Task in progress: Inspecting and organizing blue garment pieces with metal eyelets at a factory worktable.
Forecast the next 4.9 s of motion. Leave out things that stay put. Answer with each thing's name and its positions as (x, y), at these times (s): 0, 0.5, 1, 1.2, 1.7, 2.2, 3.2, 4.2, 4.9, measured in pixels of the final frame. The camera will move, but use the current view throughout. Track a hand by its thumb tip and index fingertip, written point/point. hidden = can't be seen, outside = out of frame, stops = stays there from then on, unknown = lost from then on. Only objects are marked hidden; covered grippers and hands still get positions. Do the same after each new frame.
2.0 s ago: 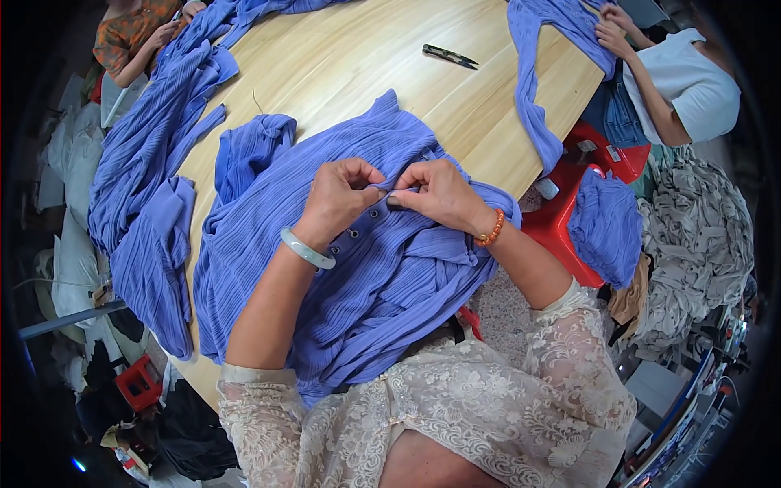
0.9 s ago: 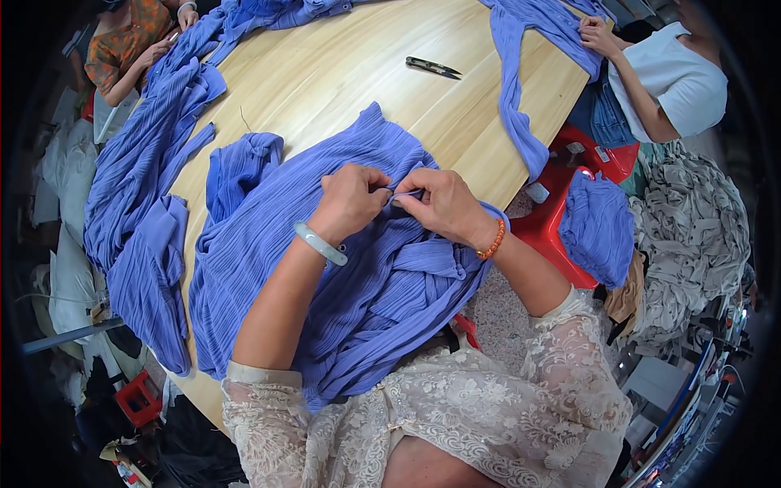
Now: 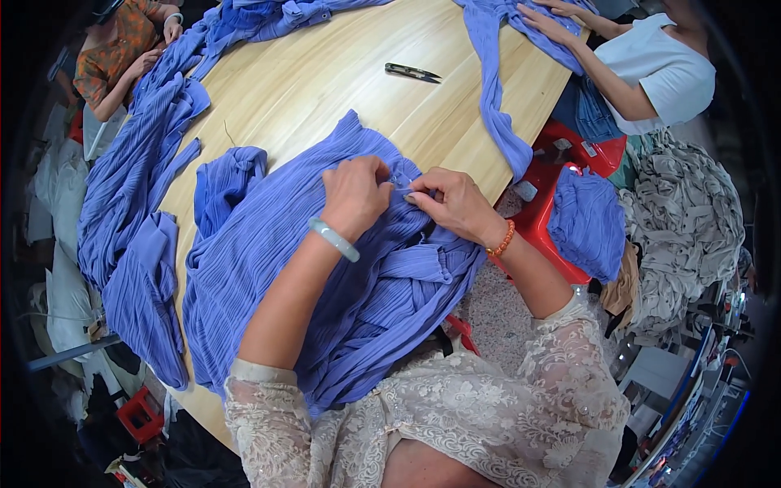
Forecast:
blue ribbed top with fastened metal eyelets: (303, 238) (302, 237) (302, 239) (301, 240) (300, 239) (295, 245) (265, 369) (269, 341) (278, 314)
left hand: (387, 185)/(380, 177) (391, 191)/(387, 185) (395, 191)/(391, 187) (393, 187)/(392, 188) (395, 189)/(393, 189) (366, 248)/(360, 225) (421, 393)/(409, 388) (457, 468)/(468, 436) (297, 395)/(283, 387)
right hand: (411, 198)/(415, 193) (409, 193)/(412, 193) (408, 191)/(412, 192) (405, 188)/(411, 190) (404, 193)/(411, 197) (461, 217)/(468, 209) (552, 391)/(552, 364) (594, 296)/(604, 265) (378, 327)/(375, 321)

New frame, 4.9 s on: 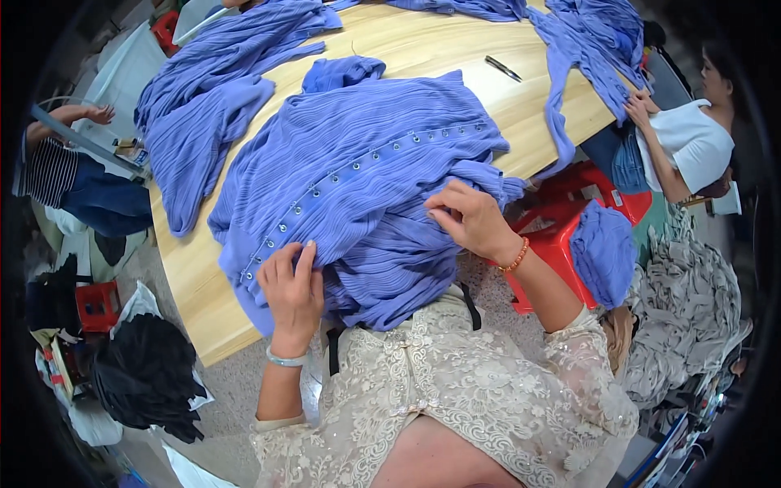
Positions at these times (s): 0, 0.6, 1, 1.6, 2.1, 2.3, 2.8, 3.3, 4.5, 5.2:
blue ribbed top with fastened metal eyelets: (354, 165) (344, 164) (341, 162) (336, 159) (335, 157) (342, 156) (355, 133) (393, 110) (389, 129) (382, 136)
left hand: (313, 269)/(310, 245) (271, 209)/(275, 210) (274, 216)/(278, 216) (251, 194)/(247, 189) (261, 177)/(259, 173) (284, 131)/(281, 127) (323, 86)/(332, 77) (263, 120)/(288, 80) (483, 144)/(469, 117) (460, 61)/(454, 65)
right hand: (434, 216)/(433, 210) (384, 199)/(378, 173) (377, 185)/(378, 175) (391, 89)/(390, 89) (366, 101)/(366, 94) (369, 103)/(365, 93) (359, 61)/(357, 50) (482, 27)/(479, 22) (497, 117)/(496, 109) (430, 151)/(424, 139)

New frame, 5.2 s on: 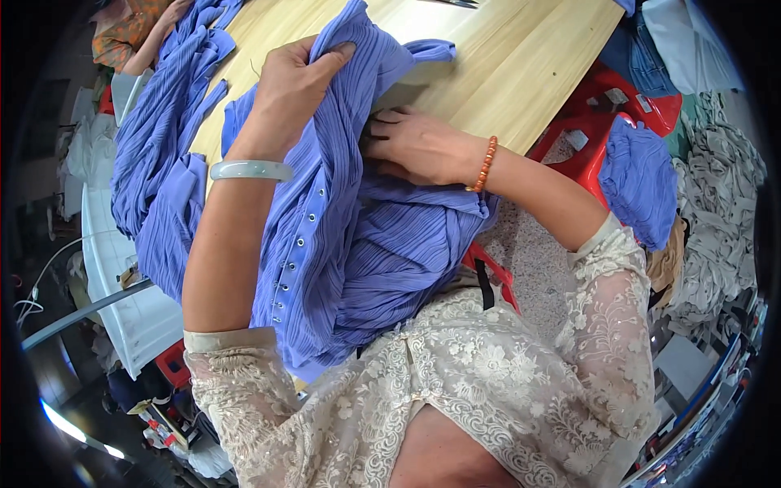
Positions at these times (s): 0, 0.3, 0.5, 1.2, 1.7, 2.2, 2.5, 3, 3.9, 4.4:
blue ribbed top with fastened metal eyelets: (311, 195) (300, 208) (301, 209) (300, 213) (296, 216) (312, 246) (294, 224) (314, 214) (335, 220) (325, 233)
left hand: (352, 47)/(355, 49) (327, 40)/(332, 37) (312, 39)/(320, 34) (290, 43)/(299, 35) (286, 38)/(297, 35) (392, 75)/(391, 75) (375, 203)/(352, 162) (337, 330)/(305, 310) (322, 354)/(302, 341) (300, 362)/(292, 354)
right hand: (381, 167)/(369, 153) (368, 177)/(353, 154) (378, 204)/(365, 171) (437, 93)/(431, 82) (371, 199)/(363, 193) (423, 343)/(421, 329) (405, 223)/(410, 209) (387, 182)/(373, 173) (438, 130)/(410, 120) (348, 294)/(296, 285)

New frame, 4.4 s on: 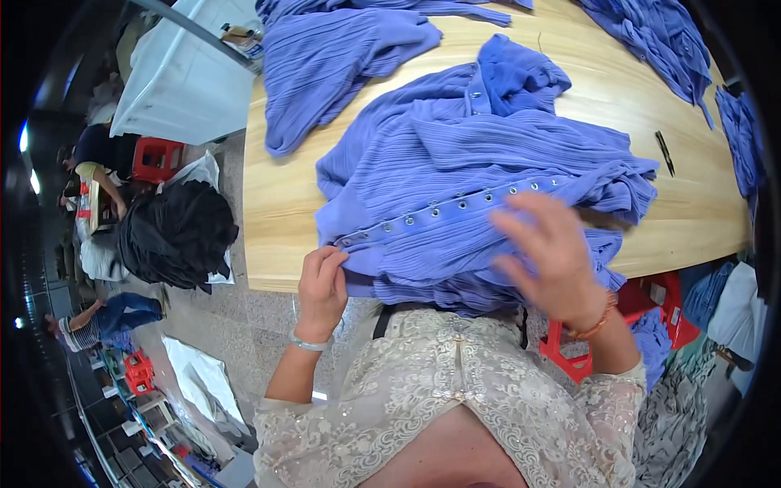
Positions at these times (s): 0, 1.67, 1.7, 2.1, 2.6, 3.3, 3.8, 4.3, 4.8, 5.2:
blue ribbed top with fastened metal eyelets: (464, 189) (594, 165) (594, 165) (581, 164) (594, 165) (637, 126) outside (330, 56) (338, 46) (338, 46)
blue ribbed top with open hook placket: (506, 79) (506, 79) (506, 79) (506, 79) (506, 79) (506, 79) (506, 79) (506, 79) (506, 79) (453, 133)
left hand: (338, 266)/(344, 253) (548, 174)/(526, 113) (538, 173)/(513, 120) (562, 173)/(535, 151) (566, 163)/(543, 126) (625, 67)/(616, 45) outside (284, 68)/(265, 63) (295, 61)/(278, 42) (403, 230)/(420, 194)
right hand: (512, 258)/(502, 214) (651, 210)/(669, 210) (649, 202)/(666, 202) (619, 175)/(627, 169) (630, 169)/(627, 165) (695, 132)/(677, 111) outside (383, 14)/(401, 12) (496, 39)/(500, 27) (544, 279)/(556, 236)

